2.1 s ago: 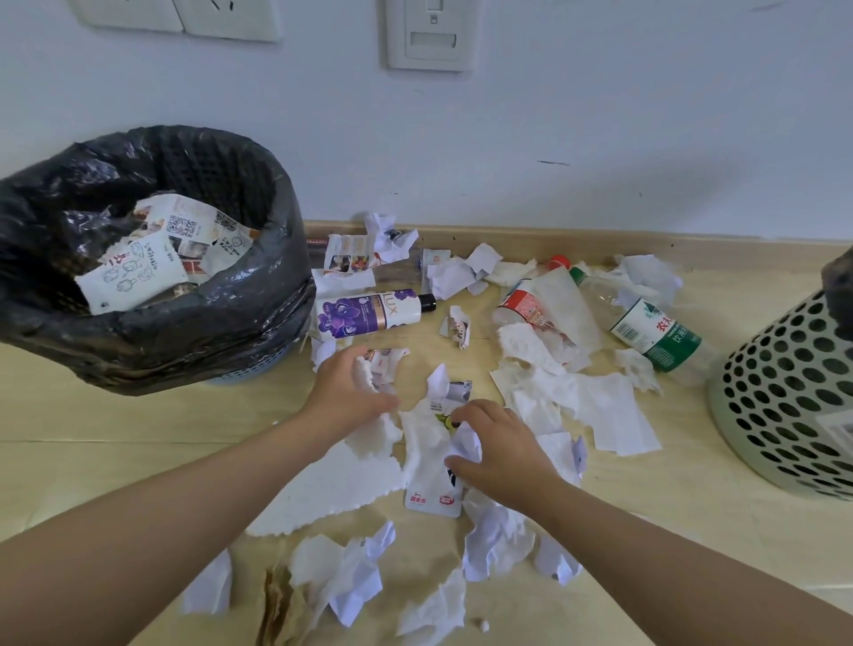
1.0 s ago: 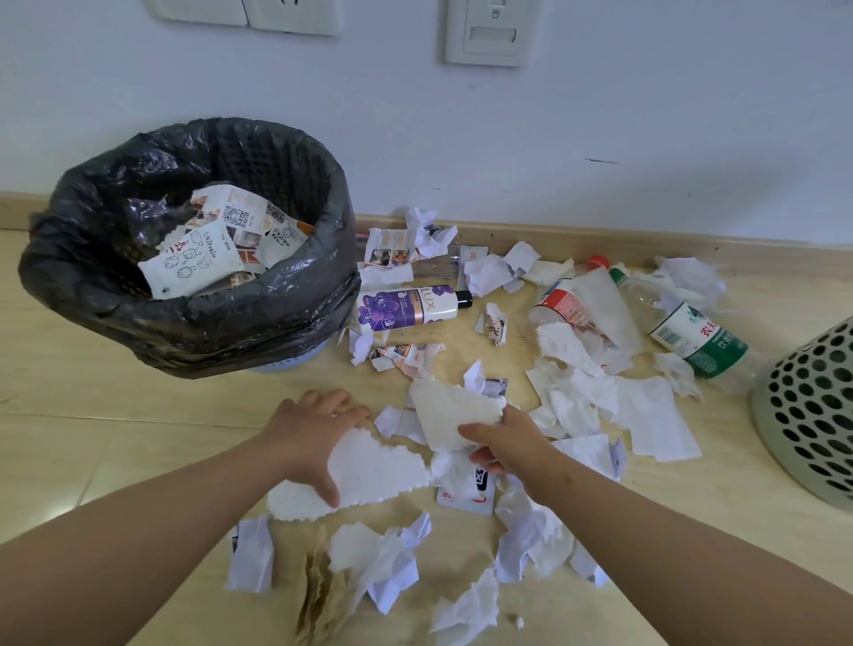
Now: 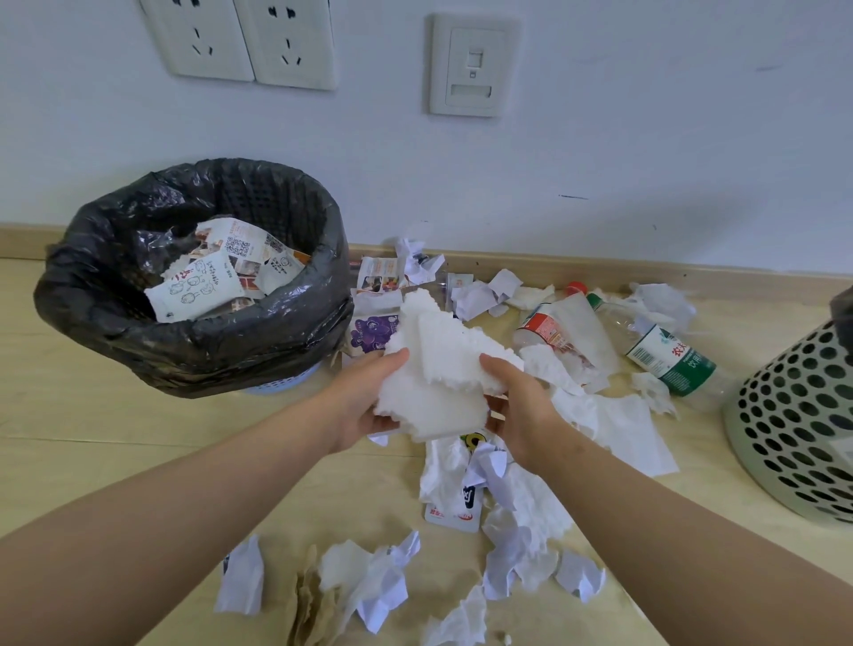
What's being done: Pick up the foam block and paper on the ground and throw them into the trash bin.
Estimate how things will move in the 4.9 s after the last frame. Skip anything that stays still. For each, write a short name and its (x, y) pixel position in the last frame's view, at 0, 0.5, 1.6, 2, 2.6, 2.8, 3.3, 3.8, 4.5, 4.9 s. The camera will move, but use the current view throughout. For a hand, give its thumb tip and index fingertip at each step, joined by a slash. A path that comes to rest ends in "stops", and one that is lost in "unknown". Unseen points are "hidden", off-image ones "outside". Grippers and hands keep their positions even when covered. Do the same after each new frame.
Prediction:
large white foam piece: (420, 393) (426, 389) (214, 237) (257, 276) (175, 281) (223, 281) stops
small white foam piece: (460, 353) (425, 325) (190, 171) (220, 228) (198, 209) (217, 237) stops
folded white paper scrap: (240, 579) (240, 579) (240, 579) (240, 579) (240, 579) (240, 579) (240, 579) (240, 579) (240, 579) (330, 523)
long crumpled white paper: (384, 583) (384, 583) (384, 583) (384, 583) (384, 583) (384, 583) (384, 583) (399, 553) (423, 443) (423, 443)
left hand: (410, 353)/(413, 361) (420, 340)/(409, 338) (179, 174)/(135, 179) (235, 257)/(243, 240) (272, 226)/(280, 221) (378, 248)/(384, 238) (416, 581)/(433, 538) (349, 629)/(394, 594) (339, 461)/(320, 425) (327, 505)/(274, 507)
right hand: (479, 356)/(478, 357) (459, 329)/(446, 333) (366, 258)/(369, 249) (378, 275)/(378, 264) (431, 308)/(434, 301) (462, 320)/(464, 314) (483, 527)/(469, 497) outside/(486, 642) (552, 511)/(556, 467) (562, 508)/(589, 495)

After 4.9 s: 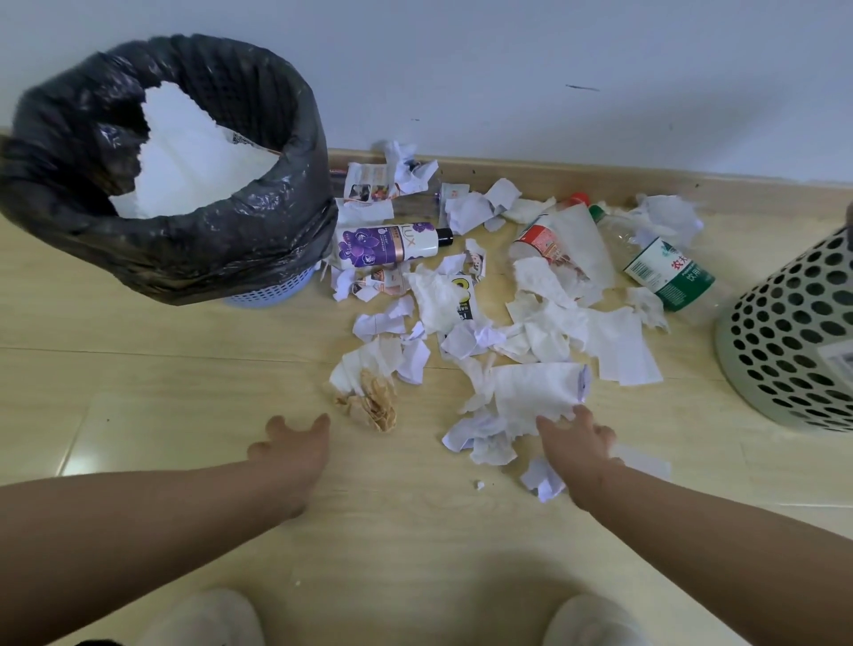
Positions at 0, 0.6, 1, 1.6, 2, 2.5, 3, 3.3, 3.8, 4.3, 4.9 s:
crumpled brown paper: (373, 402) (417, 344) (362, 323) stops
crumpled white paper ball: (542, 478) (542, 478) (542, 478) (542, 478) (542, 478) (542, 478) (521, 362) (533, 381) stops
folded white paper scrap: (321, 413) (442, 354) (337, 312) stops
bunch of white tissues: (537, 396) (488, 315) (482, 363) (493, 318) (550, 231) (545, 428) (516, 279) (471, 280) (427, 344) (448, 326) (473, 328)
left hand: (320, 410)/(272, 412) (425, 258)/(412, 235) (413, 432)/(443, 380) (421, 347)/(444, 292) (437, 342)/(438, 336) (432, 359)/(439, 319) (473, 291)/(465, 286) (464, 269)/(453, 261) (412, 319)/(434, 318) (440, 298)/(454, 291) (465, 280)/(465, 297)
right hand: (546, 415)/(573, 404) (536, 284)/(535, 261) (496, 405)/(485, 356) (537, 304)/(544, 304) (584, 200)/(573, 198) (531, 388)/(536, 390) (540, 253)/(537, 246) (472, 274)/(464, 276) (531, 367)/(522, 324) (541, 269)/(532, 287) (482, 325)/(482, 302)

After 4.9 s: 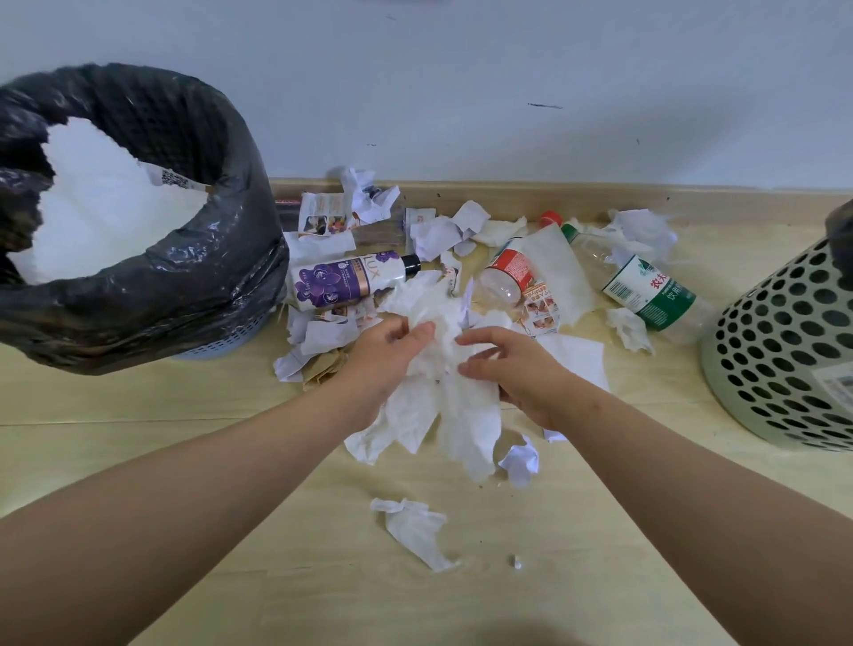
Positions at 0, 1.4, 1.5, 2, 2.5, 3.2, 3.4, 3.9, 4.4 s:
bunch of white tissues: (446, 373) (270, 199) (214, 159) (105, 179) (152, 192) (124, 188) stops
torn white tissue wad: (416, 530) (416, 530) (416, 530) (416, 530) (416, 530) (416, 530) (416, 530) (426, 571) (385, 371)
left hand: (434, 319)/(436, 337) (251, 107)/(245, 80) (168, 64)/(156, 39) (9, 120)/(4, 118) (29, 132)/outside (404, 240)/(425, 239) (396, 424)/(403, 416) (407, 537)/(424, 527) (360, 375)/(366, 384)
right hand: (456, 367)/(454, 342) (216, 81)/(251, 68) (173, 45)/(207, 37) (53, 65)/(41, 38) (159, 139)/(163, 114) (427, 330)/(423, 316) (472, 440)/(464, 426) (515, 427)/(504, 413) (527, 442)/(518, 408)

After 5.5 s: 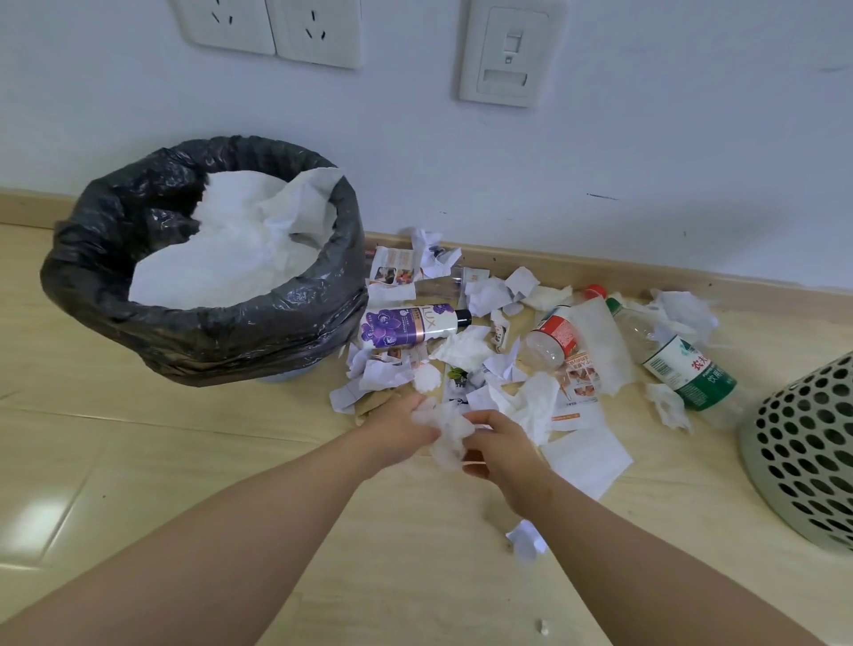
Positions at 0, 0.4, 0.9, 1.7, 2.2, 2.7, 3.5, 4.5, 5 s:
torn white tissue wad: (444, 429) (427, 465) (422, 506) (440, 384) (491, 383) (448, 381) (440, 432) (475, 417) (460, 413)
small crumpled tissue: (668, 406) (668, 406) (668, 406) (668, 406) (633, 404) (607, 426) (489, 436) hidden hidden
left hand: (439, 423)/(439, 405) (443, 421)/(436, 421) (402, 488)/(418, 476) (435, 394)/(442, 392) (488, 379)/(493, 376) (449, 382)/(448, 386) (431, 428)/(441, 406) (480, 363)/(484, 378) (464, 386)/(458, 379)
right hand: (464, 442)/(455, 423) (466, 432)/(464, 417) (534, 463)/(515, 434) (533, 456)/(513, 444) (637, 406)/(647, 398) (611, 437)/(616, 416) (507, 439)/(490, 427) (478, 375)/(470, 357) (485, 387)/(472, 383)

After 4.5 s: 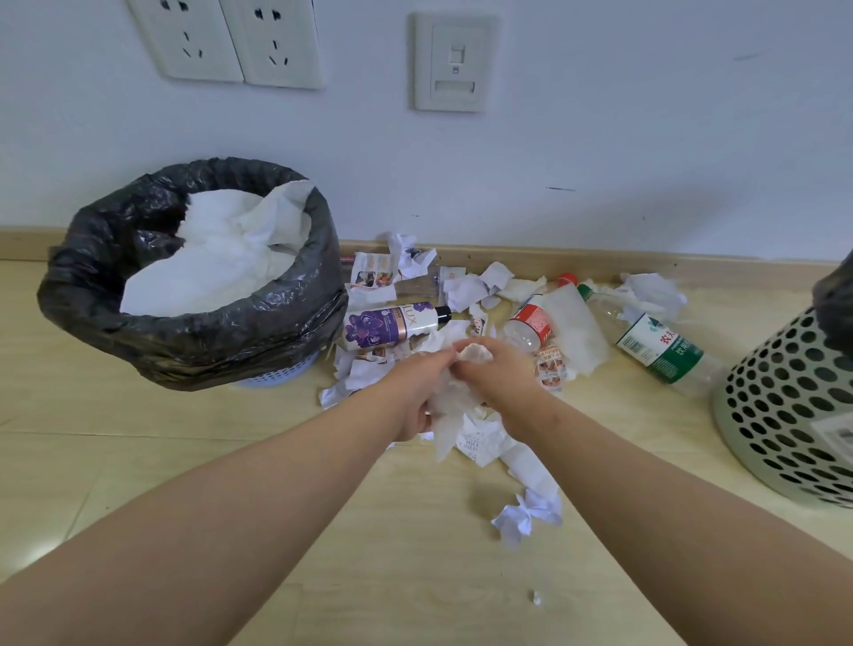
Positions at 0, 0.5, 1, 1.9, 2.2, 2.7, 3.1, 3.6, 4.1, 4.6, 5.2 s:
flat white tissue sheet: (530, 469) (530, 469) (530, 469) (530, 469) (530, 469) (530, 469) (530, 469) (531, 449) (498, 482) stops
torn white tissue wad: (453, 400) (439, 397) (415, 353) (198, 270) (224, 233) (239, 241) stops
orange printed leaflet scrap: (549, 368) (549, 368) (549, 368) (549, 368) (549, 368) (549, 368) (549, 368) (549, 368) (549, 368) (542, 381) (526, 384)
white printed receipt: (482, 438) (482, 438) (482, 438) (482, 438) (482, 438) (482, 438) (482, 438) (480, 449) (445, 350) (384, 360) hidden
left hand: (455, 349)/(461, 364) (442, 372)/(435, 366) (405, 334)/(406, 316) (265, 282)/(262, 271) (249, 249)/(255, 241) (439, 337)/(456, 326) (408, 505)/(455, 461) (410, 483)/(432, 482) (414, 348)/(415, 346) (389, 365)/(378, 370) (379, 367)/(387, 359)
right hand: (453, 360)/(445, 345) (460, 371)/(447, 368) (441, 336)/(440, 335) (374, 308)/(370, 307) (399, 321)/(394, 322) (489, 380)/(483, 381) (523, 461)/(512, 411) (542, 476)/(521, 430) (529, 423)/(526, 386) (526, 410)/(535, 393) (502, 420)/(513, 405)

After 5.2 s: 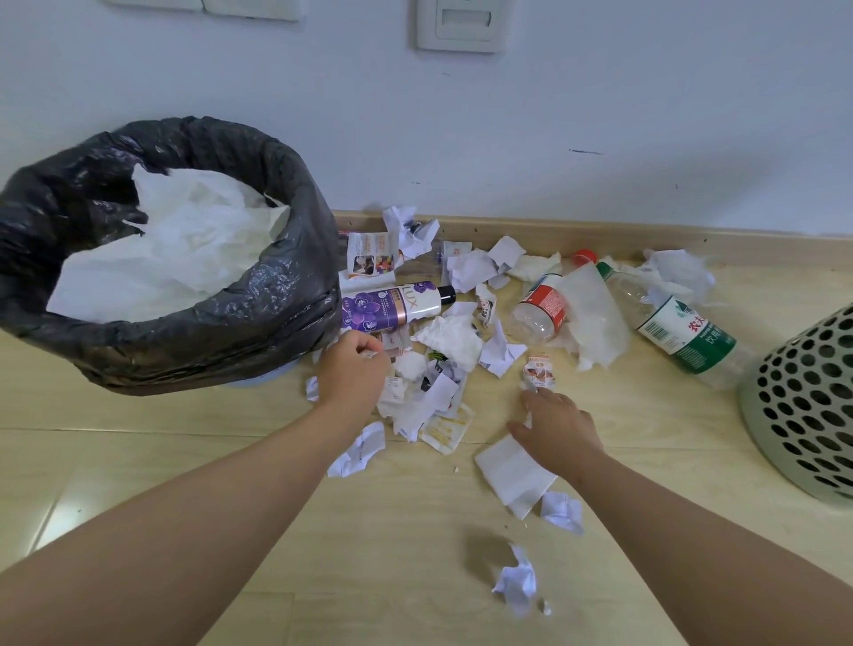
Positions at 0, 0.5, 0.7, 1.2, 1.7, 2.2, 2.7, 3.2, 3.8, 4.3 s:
crumpled brown paper: hidden hidden hidden hidden (357, 415) (367, 397) (380, 375) (396, 346) (390, 289) (220, 200)
snack packet with avocado print: (438, 380) (438, 380) (438, 380) (438, 380) (438, 380) (471, 399) (462, 407) stops
orange printed leaflet scrap: (538, 377) (433, 369) (421, 383) (398, 359) (344, 370) (355, 411) (367, 430) (391, 307) (372, 237) (174, 165)
crumpled white tissue: (450, 334) (450, 334) (450, 334) (442, 329) (442, 349) (485, 402) (480, 393) (452, 286) (455, 259) (231, 142)
left hand: (375, 358)/(385, 349) (415, 344)/(431, 334) (424, 339)/(426, 344) (377, 353)/(392, 341) (316, 360)/(324, 362) (353, 386)/(340, 392) (359, 433)/(360, 420) (386, 310)/(394, 301) (360, 229)/(366, 216) (132, 158)/(119, 116)
right hand: (511, 415)/(522, 397) (439, 375)/(434, 362) (428, 388)/(410, 381) (459, 346)/(446, 331) (440, 371)/(448, 377) (507, 405)/(511, 420) (514, 401)/(504, 403) (457, 299)/(458, 264) (451, 254)/(463, 229) (257, 165)/(244, 115)

